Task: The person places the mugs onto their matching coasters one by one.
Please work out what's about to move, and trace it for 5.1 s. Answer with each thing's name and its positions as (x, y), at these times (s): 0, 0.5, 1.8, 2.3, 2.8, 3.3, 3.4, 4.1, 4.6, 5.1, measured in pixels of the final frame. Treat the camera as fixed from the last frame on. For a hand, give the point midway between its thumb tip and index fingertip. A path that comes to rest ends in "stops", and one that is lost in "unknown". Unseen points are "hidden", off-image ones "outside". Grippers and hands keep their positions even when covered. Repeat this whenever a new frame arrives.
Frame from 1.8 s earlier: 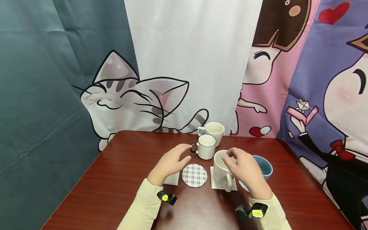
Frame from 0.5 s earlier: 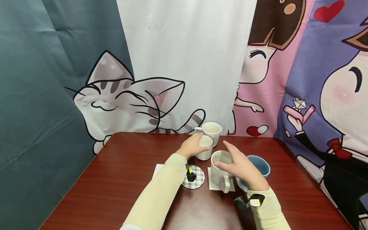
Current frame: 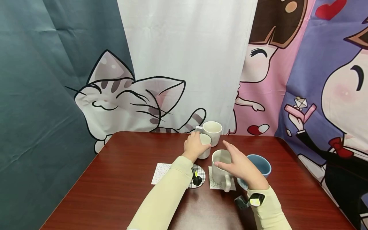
white mug with black rim and handle: (204, 146) (202, 146) (199, 146) (199, 145) (199, 145) (196, 143) (196, 143) (187, 144) (184, 147) (185, 152)
left hand: (205, 138) (206, 140) (195, 149) (203, 153) (204, 151) (201, 150) (201, 150) (189, 153) (186, 156) (187, 162)
right hand: (219, 152) (220, 151) (220, 151) (220, 152) (219, 152) (215, 155) (213, 156) (202, 165) (193, 182) (194, 189)

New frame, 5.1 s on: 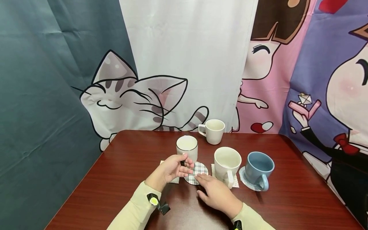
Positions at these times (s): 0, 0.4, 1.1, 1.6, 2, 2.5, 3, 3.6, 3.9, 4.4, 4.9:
white mug with black rim and handle: (187, 149) (189, 154) (193, 158) (195, 161) stops
left hand: (189, 159) (191, 165) (195, 169) (198, 174) (199, 175) (194, 175) (184, 153) (187, 157) stops
right hand: (196, 186) (198, 190) (197, 188) (198, 189) (198, 190) (200, 184) (202, 169) stops

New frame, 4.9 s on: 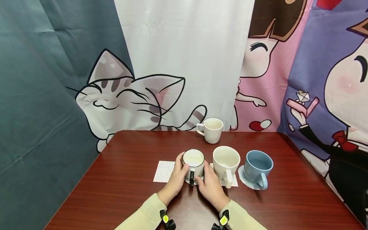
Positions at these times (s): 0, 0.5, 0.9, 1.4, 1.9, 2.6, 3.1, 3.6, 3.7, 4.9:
left hand: (186, 158) (185, 153) (187, 138) (201, 122) (208, 122) (209, 125) (212, 124) (212, 129) (212, 129) (209, 133)
right hand: (199, 169) (200, 159) (203, 148) (224, 137) (233, 134) (235, 133) (238, 133) stops

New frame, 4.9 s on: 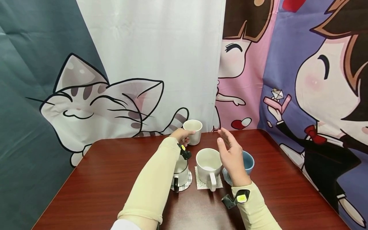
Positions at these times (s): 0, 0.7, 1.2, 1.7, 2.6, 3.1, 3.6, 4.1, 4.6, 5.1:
plain white mug with squared handle: (193, 132) (192, 132) (190, 127) (183, 120) (159, 120) (150, 127) (146, 135) (144, 145) (142, 158) (144, 166)
left hand: (192, 136) (193, 137) (190, 131) (183, 123) (158, 125) (148, 134) (143, 142) (139, 153) (138, 167) (140, 176)
right hand: (219, 134) (220, 134) (212, 139) (202, 146) (161, 173) (148, 188) (152, 197) (153, 198) unknown

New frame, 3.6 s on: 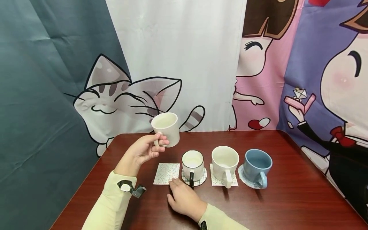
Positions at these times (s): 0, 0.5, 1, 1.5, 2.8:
plain white mug with squared handle: (166, 130) (163, 138) (162, 151) (163, 159) (165, 162)
left hand: (162, 136) (158, 146) (157, 159) (158, 168) (167, 176)

